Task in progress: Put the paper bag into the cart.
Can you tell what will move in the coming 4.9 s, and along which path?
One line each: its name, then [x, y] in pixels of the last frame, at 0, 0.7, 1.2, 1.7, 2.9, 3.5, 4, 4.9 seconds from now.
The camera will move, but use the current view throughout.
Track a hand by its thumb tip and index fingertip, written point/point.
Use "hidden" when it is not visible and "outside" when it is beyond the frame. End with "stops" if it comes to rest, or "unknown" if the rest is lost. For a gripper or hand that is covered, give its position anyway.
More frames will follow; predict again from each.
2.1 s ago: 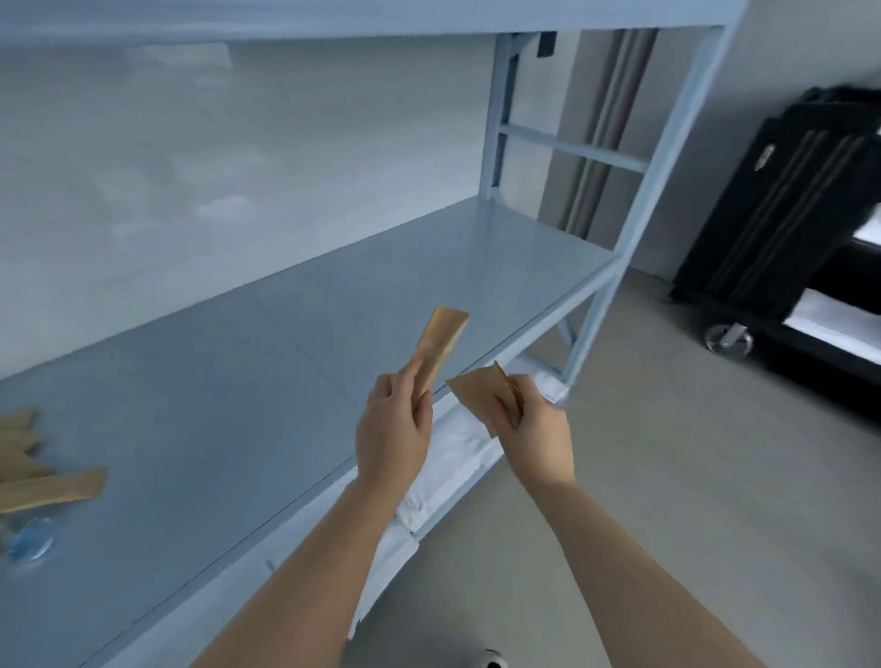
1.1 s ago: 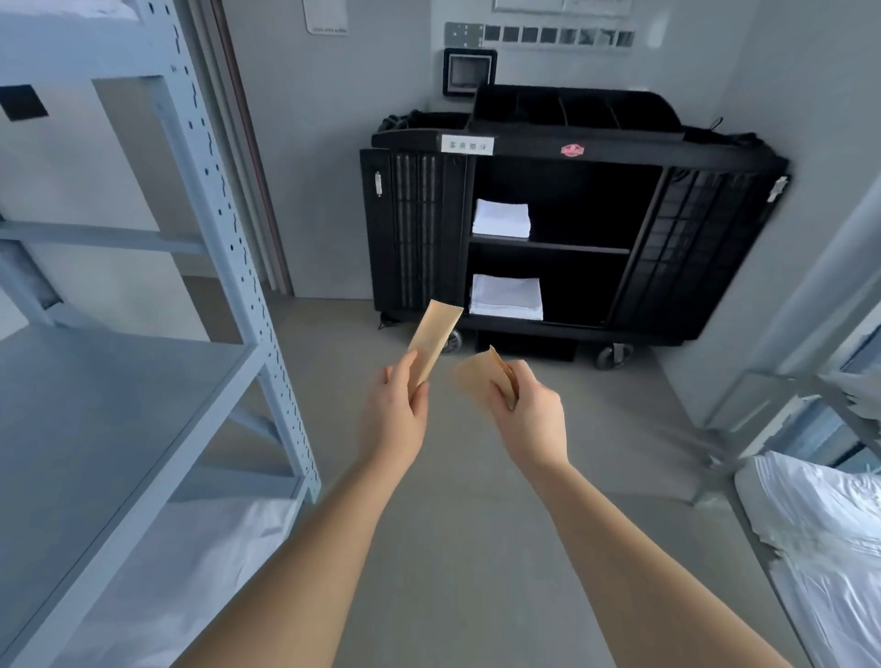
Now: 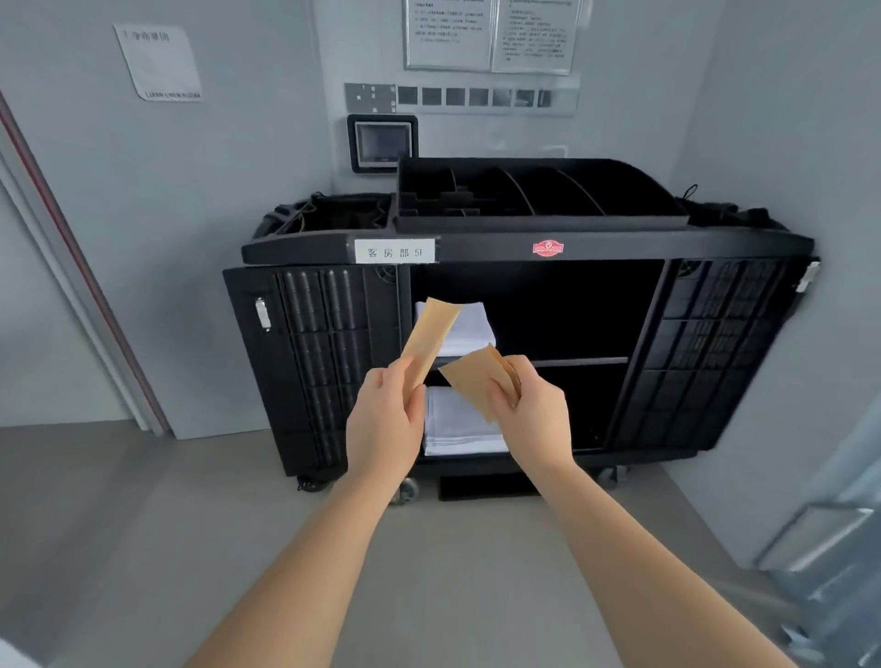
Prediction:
long brown paper packet: [427, 344] [443, 192] [435, 148] [422, 147] [379, 150] [387, 155] [389, 157] [414, 169]
small plain brown paper sachet: [501, 373] [499, 213] [463, 168] [446, 156] [413, 212] [419, 225] [417, 225] [412, 222]
brown Stay Dry paper sachet: [471, 379] [480, 217] [448, 172] [431, 166] [393, 172] [402, 175] [403, 177] [446, 209]
left hand: [416, 383]/[407, 358] [439, 216]/[433, 204] [430, 167]/[427, 155] [425, 170]/[419, 150] [380, 173]/[375, 156] [388, 177]/[383, 159] [390, 179]/[386, 160] [410, 189]/[408, 170]
right hand: [493, 381]/[494, 383] [492, 220]/[493, 214] [455, 170]/[455, 162] [440, 153]/[439, 150] [419, 205]/[412, 206] [435, 228]/[413, 219] [421, 215]/[411, 216] [451, 204]/[445, 205]

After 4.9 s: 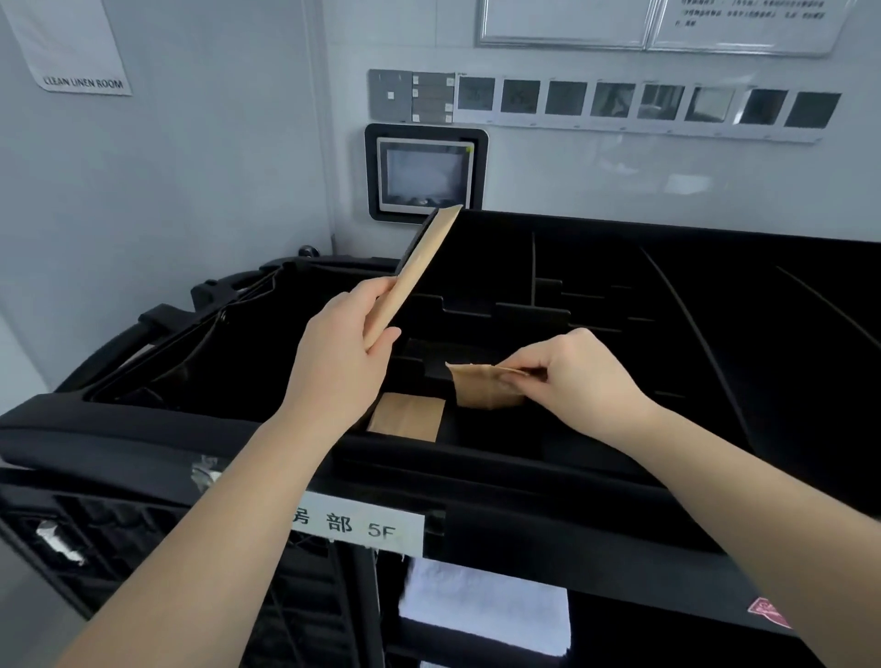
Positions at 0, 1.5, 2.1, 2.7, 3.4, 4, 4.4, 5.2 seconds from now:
long brown paper packet: [412, 275] [593, 230] [679, 231] [624, 286] [571, 330] [556, 365] [557, 364] [586, 362]
brown Stay Dry paper sachet: [486, 386] [491, 428] stops
left hand: [396, 328]/[397, 276] [580, 305]/[562, 213] [681, 279]/[658, 242] [588, 248]/[603, 253] [539, 320]/[538, 321] [528, 361]/[535, 349] [499, 358]/[530, 364] [574, 331]/[565, 300]
right hand: [503, 372]/[488, 369] [567, 251]/[551, 257] [682, 241]/[666, 226] [619, 285]/[605, 289] [608, 336]/[605, 337] [601, 374]/[598, 359] [601, 378]/[592, 383] [617, 359]/[611, 321]

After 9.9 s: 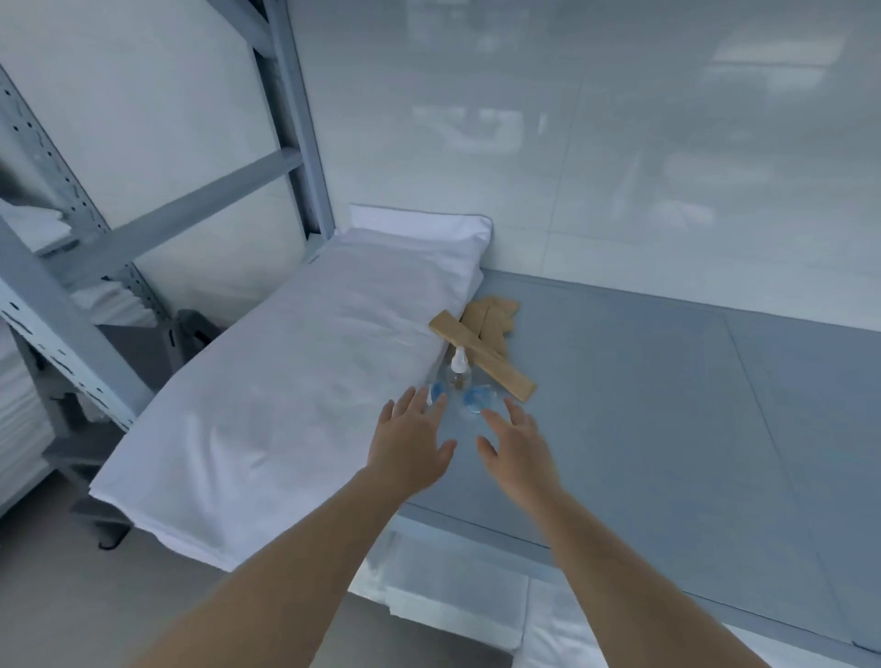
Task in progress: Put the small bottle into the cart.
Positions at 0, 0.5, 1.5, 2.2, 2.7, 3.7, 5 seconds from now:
small blue wrapped bottle: [436, 393] [469, 427] [594, 559] hidden hidden hidden hidden
small blue wrapped bottle: [479, 398] [520, 441] [675, 601] hidden hidden hidden hidden
left hand: [455, 433]/[440, 385] [454, 422]/[458, 384] [603, 573]/[622, 545] unknown
right hand: [480, 433]/[485, 402] [463, 420]/[468, 388] [663, 616]/[672, 567] unknown

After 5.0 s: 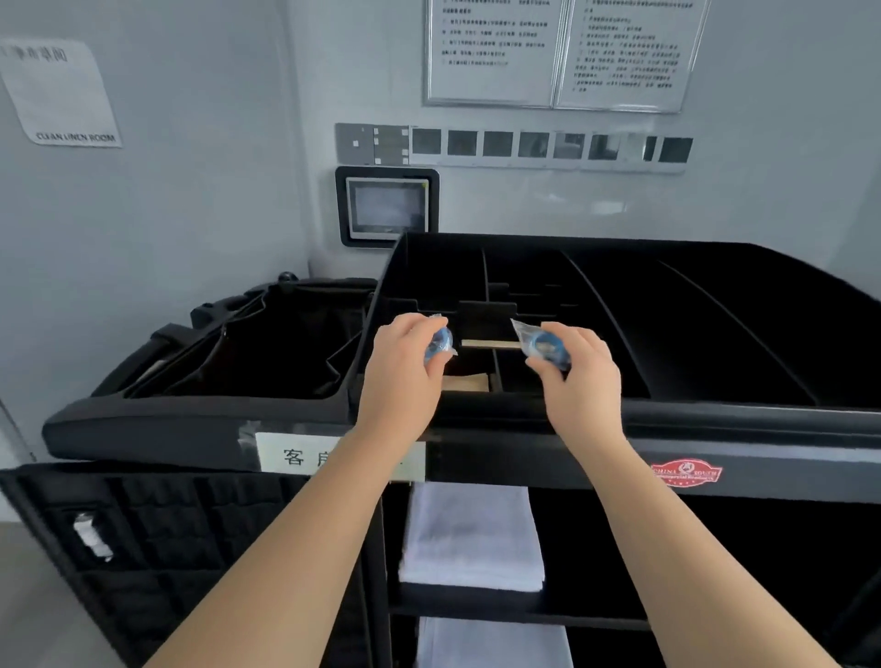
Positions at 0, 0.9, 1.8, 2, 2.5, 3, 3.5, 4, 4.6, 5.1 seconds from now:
small blue wrapped bottle: [439, 343] [468, 330] [529, 333] [533, 341] [537, 379] [532, 390] [532, 390] [532, 390] hidden hidden
small blue wrapped bottle: [545, 346] [521, 365] [535, 356] [535, 356] [535, 356] [535, 356] [530, 370] [530, 381] stops
left hand: [444, 346]/[443, 314] [475, 342]/[483, 315] [539, 355]/[541, 308] [538, 362]/[545, 323] [512, 353]/[505, 322] [506, 350]/[498, 326] [501, 348]/[494, 326] [500, 349]/[490, 329] [516, 378]/[494, 331] [652, 568]/[636, 481]
right hand: [534, 355]/[543, 320] [521, 390]/[512, 364] [531, 361]/[526, 322] [535, 365]/[527, 334] [545, 399]/[532, 372] [555, 390]/[534, 361] [556, 379]/[520, 380] [559, 373]/[519, 377] [541, 383]/[539, 349] [700, 585]/[727, 534]

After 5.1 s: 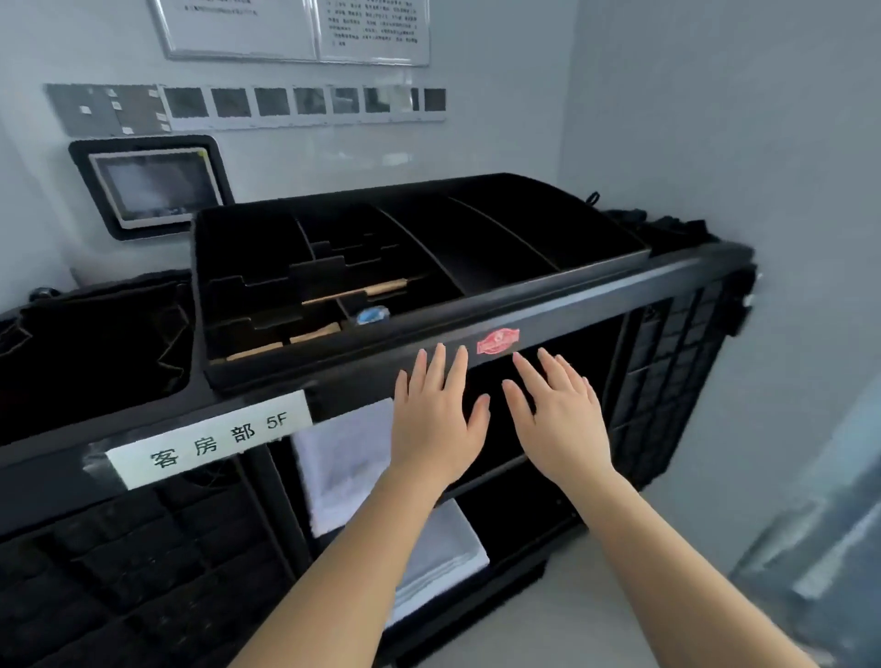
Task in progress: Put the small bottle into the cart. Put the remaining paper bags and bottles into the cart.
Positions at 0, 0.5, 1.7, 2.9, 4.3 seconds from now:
left hand: [483, 390]/[460, 344] outside unknown
right hand: [508, 384]/[516, 353] outside unknown

